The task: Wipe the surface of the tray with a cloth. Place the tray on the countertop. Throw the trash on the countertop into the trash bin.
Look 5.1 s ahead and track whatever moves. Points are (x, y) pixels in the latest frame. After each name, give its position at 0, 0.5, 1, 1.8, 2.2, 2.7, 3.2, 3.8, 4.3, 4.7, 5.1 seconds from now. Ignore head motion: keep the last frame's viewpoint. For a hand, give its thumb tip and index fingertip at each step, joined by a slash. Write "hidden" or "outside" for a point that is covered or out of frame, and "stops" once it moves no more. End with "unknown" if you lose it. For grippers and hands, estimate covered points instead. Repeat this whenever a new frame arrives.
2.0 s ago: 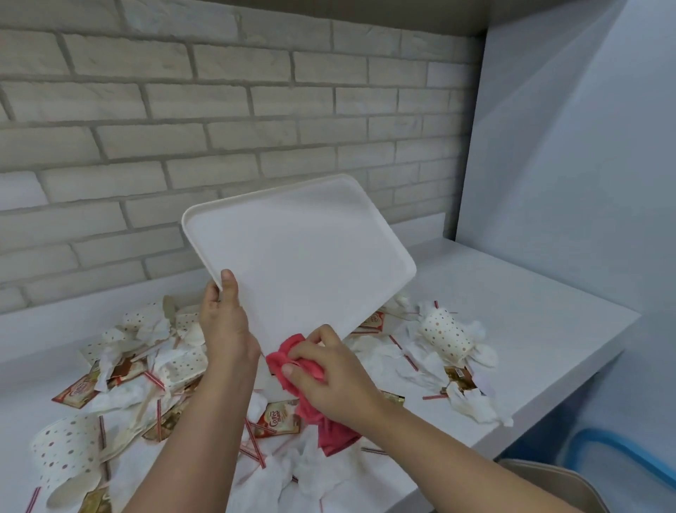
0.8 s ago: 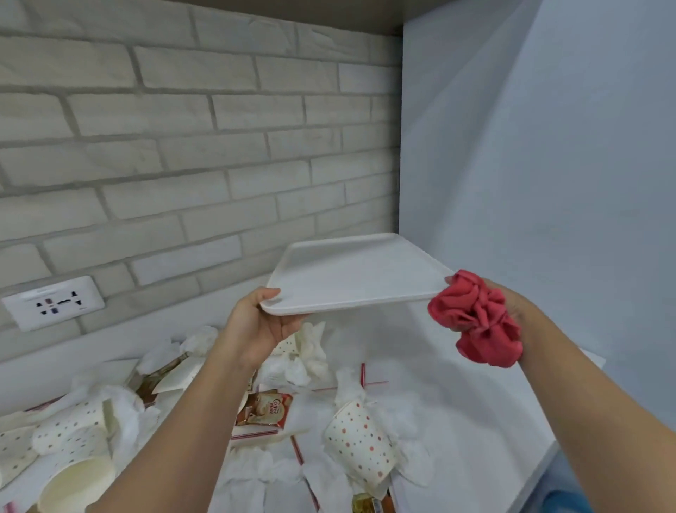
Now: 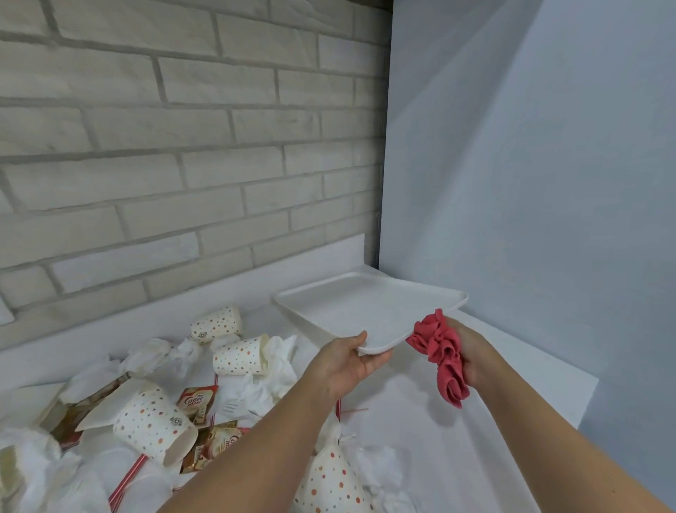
white plastic tray: (368, 305) (366, 314) (365, 320) stops
red cloth: (441, 352) (442, 364) (445, 371) (433, 408) (445, 402) stops
polka-dot paper cup: (332, 484) (332, 484) (332, 484) (332, 484) (332, 484) (296, 464) (349, 466) outside outside stops
crumpled white tissue: (380, 473) (380, 473) (380, 473) (380, 473) (380, 473) (371, 462) (421, 434) outside outside stops
left hand: (374, 339)/(383, 337) (366, 354)/(380, 365) (370, 371)/(372, 376) (352, 366)/(340, 366) (353, 458)/(312, 451) (283, 468)/(268, 461) (324, 512)/(327, 497) outside outside outside outside
right hand: (431, 312)/(425, 325) (424, 341)/(422, 340) (418, 341)/(419, 348) (412, 402)/(413, 380) (385, 470)/(356, 430) (392, 484)/(378, 453) outside/(463, 497) outside outside outside outside

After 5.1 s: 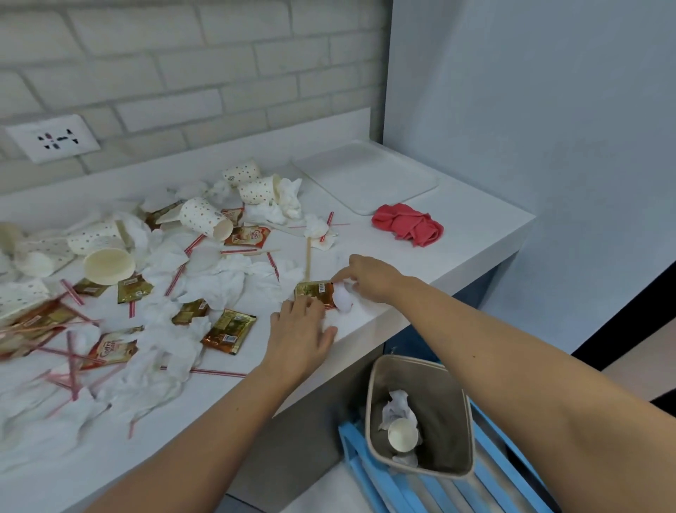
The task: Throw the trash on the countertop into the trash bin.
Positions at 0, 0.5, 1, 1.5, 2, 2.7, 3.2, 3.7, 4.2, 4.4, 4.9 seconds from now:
crumpled white tissue: hidden hidden hidden hidden (423, 340) (404, 402) hidden hidden hidden hidden hidden
white plastic spoon: (342, 296) (305, 258) (327, 268) (404, 306) (439, 369) hidden hidden hidden hidden hidden hidden
small gold sachet: (315, 293) (315, 293) (332, 294) (403, 328) (454, 395) (426, 442) (426, 442) hidden hidden hidden hidden
red striped straw: (288, 313) (288, 313) (323, 333) (295, 351) (430, 307) hidden hidden hidden hidden hidden hidden
crumpled white tissue: (283, 277) (283, 277) (283, 277) (283, 277) (283, 277) (283, 277) (283, 277) (284, 277) (285, 277) (275, 268) (266, 242)
red striped straw: (272, 265) (272, 265) (272, 265) (272, 265) (272, 265) (272, 265) (272, 265) (272, 265) (272, 265) (282, 291) (276, 273)
left hand: (336, 318)/(324, 304) (309, 320)/(306, 302) (314, 324)/(309, 309) (315, 312)/(323, 298) (425, 337)/(436, 319) (405, 409)/(408, 380) (413, 340)/(417, 338) (314, 281)/(312, 259) (281, 280)/(285, 276) (265, 248)/(270, 249) (229, 228)/(238, 237)
right hand: (350, 280)/(332, 278) (320, 274)/(323, 271) (333, 301)/(337, 277) (408, 331)/(407, 326) (456, 383)/(464, 391) (447, 384)/(450, 380) (421, 343)/(427, 351) (345, 287)/(348, 292) (303, 265)/(318, 267) (305, 271)/(312, 270) (315, 239)/(311, 247)

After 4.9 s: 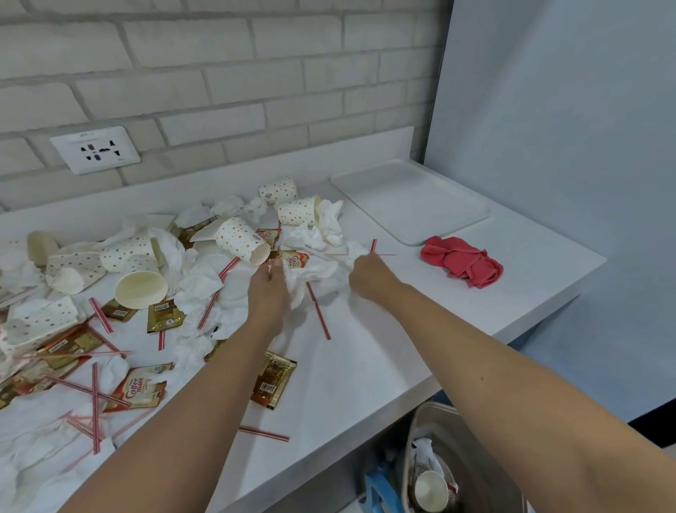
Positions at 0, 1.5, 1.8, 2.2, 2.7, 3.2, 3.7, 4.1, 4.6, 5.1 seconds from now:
wooden stirrer: hidden (508, 259) (518, 367) (506, 439) hidden hidden hidden hidden hidden hidden
crumpled white tissue: (356, 254) (505, 292) (507, 395) (474, 466) (432, 484) stops
crumpled white tissue: (312, 275) (476, 322) (487, 426) (444, 483) (445, 512) hidden hidden hidden hidden hidden
crumpled white tissue: (182, 426) (182, 426) (182, 426) (182, 426) (182, 426) (182, 426) (182, 426) (181, 432) (173, 404) hidden
crumpled white tissue: hidden hidden hidden hidden (223, 381) (223, 381) (217, 381) (212, 382) (207, 390) (193, 376)
left hand: (273, 259)/(280, 266) (465, 322)/(469, 309) (485, 430)/(485, 413) (461, 475)/(446, 416) (462, 443)/(457, 394) (461, 378)/(468, 373) (299, 367)/(301, 363) (211, 430)/(179, 390) (151, 433)/(153, 415) (167, 428)/(162, 421)
right hand: (363, 273)/(358, 282) (526, 298)/(551, 303) (535, 412)/(539, 412) (510, 476)/(511, 452) (515, 470)/(509, 462) (458, 399)/(455, 411) (320, 367)/(320, 365) (206, 404)/(205, 356) (199, 375)/(201, 375) (197, 369)/(214, 380)

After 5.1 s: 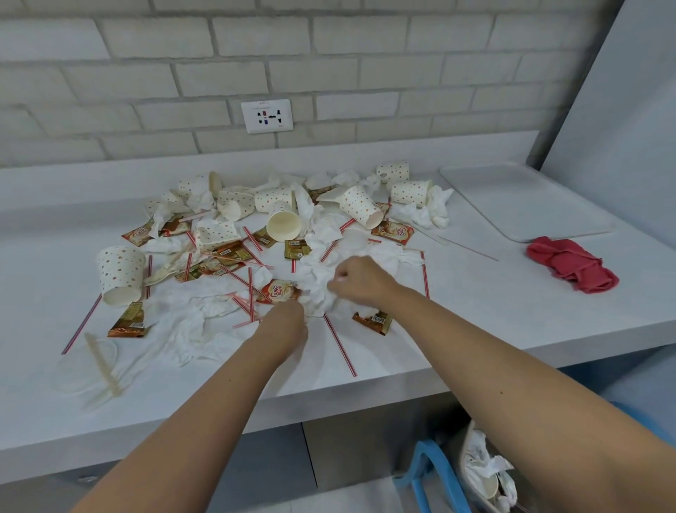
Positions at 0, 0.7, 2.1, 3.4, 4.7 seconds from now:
crumpled white tissue: hidden hidden (320, 252) (552, 412) (525, 446)
crumpled white tissue: (325, 291) hidden (354, 335) (564, 442) (514, 492)
red striped straw: (339, 345) (331, 337) (342, 327) (608, 388) hidden
left hand: (297, 324)/(292, 320) (279, 303)/(280, 293) (321, 255)/(325, 246) (555, 408)/(553, 414) (535, 324)/(544, 322)
right hand: (332, 284)/(344, 295) (353, 328)/(358, 329) (363, 335)/(357, 327) (598, 397)/(594, 414) (536, 331)/(528, 333)

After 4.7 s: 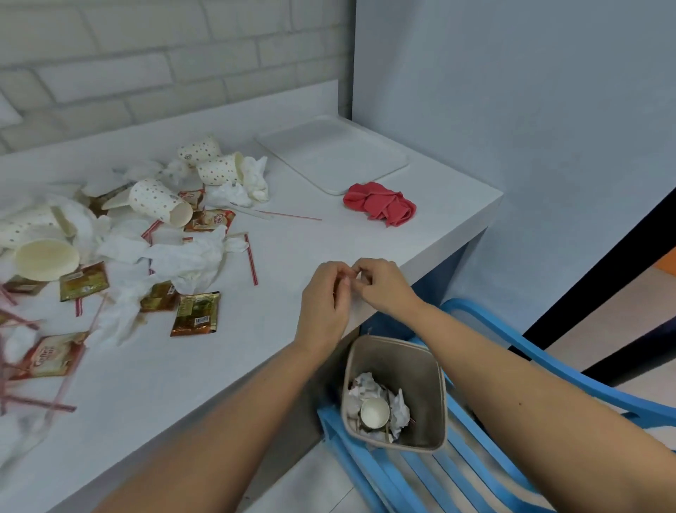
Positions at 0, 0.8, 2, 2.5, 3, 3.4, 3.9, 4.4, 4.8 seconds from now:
large gold sachet: (196, 314) (196, 314) (203, 336) (248, 324) (374, 370) (378, 402) (402, 384) hidden hidden
red striped straw: (251, 259) hidden (259, 253) (297, 257) (416, 295) hidden hidden hidden hidden
crumpled white tissue: (233, 244) hidden (282, 284) (316, 300) (399, 343) (390, 409) stops
crumpled white tissue: (118, 314) hidden (204, 312) (243, 305) (369, 348) (369, 388) (374, 370) (371, 372) (369, 400)
left hand: (342, 277)/(350, 271) (150, 292)/(131, 266) (214, 332)/(209, 302) (253, 314)/(243, 298) (377, 348)/(375, 340) (374, 389)/(378, 381) (393, 375)/(390, 367) (386, 371)/(377, 358) (369, 372)/(368, 354)
right hand: (352, 280)/(347, 284) (200, 276)/(197, 245) (273, 269)/(277, 266) (311, 278)/(311, 281) (410, 317)/(405, 327) (416, 368)/(408, 351) (403, 385)/(400, 383) (425, 390)/(408, 387) (419, 383)/(403, 377)

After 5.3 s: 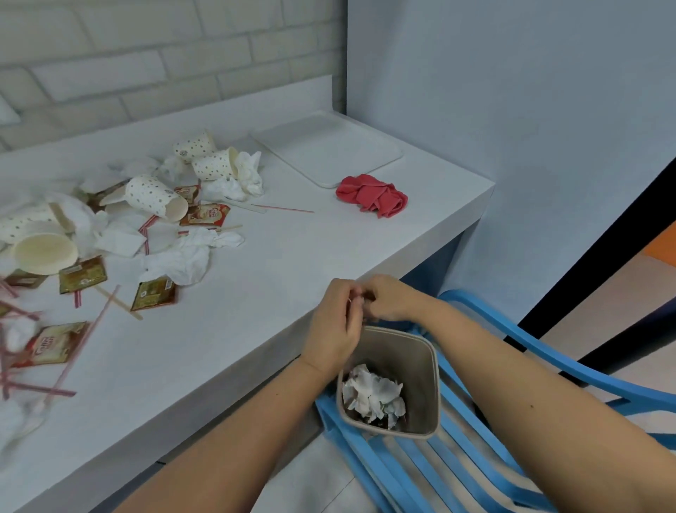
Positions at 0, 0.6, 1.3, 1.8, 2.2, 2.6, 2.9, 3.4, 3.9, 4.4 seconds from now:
crumpled white tissue: (181, 262) (181, 262) (193, 252) (32, 254) (16, 278) (25, 281) (39, 283) (60, 283) (64, 284) (78, 277)
small white tissue wad: (222, 239) (222, 239) (197, 247) (177, 253) (143, 302) (140, 294) (203, 244) (211, 238) (188, 274) (179, 273)
gold and red creamer sachet: (154, 293) (154, 293) (154, 293) (154, 293) (164, 306) (158, 310) (231, 290) (231, 290) (231, 290) hidden
wooden stirrer: (118, 303) (118, 303) (118, 303) (118, 303) (106, 301) (102, 298) (118, 305) (127, 306) (128, 306) (134, 309)
left hand: (357, 296)/(360, 297) (199, 275)/(190, 259) (177, 252)/(188, 236) (11, 253)/(7, 238) outside outside (12, 283)/(7, 262) (38, 282)/(33, 262) (41, 279)/(39, 261) (53, 274)/(49, 255)
right hand: (357, 308)/(361, 312) (233, 270)/(227, 269) (211, 253)/(197, 230) (190, 248)/(183, 249) (143, 294)/(155, 277) (160, 290)/(165, 292) (214, 230)/(199, 235) (219, 236)/(201, 233) (184, 254)/(169, 229) (185, 267)/(186, 267)

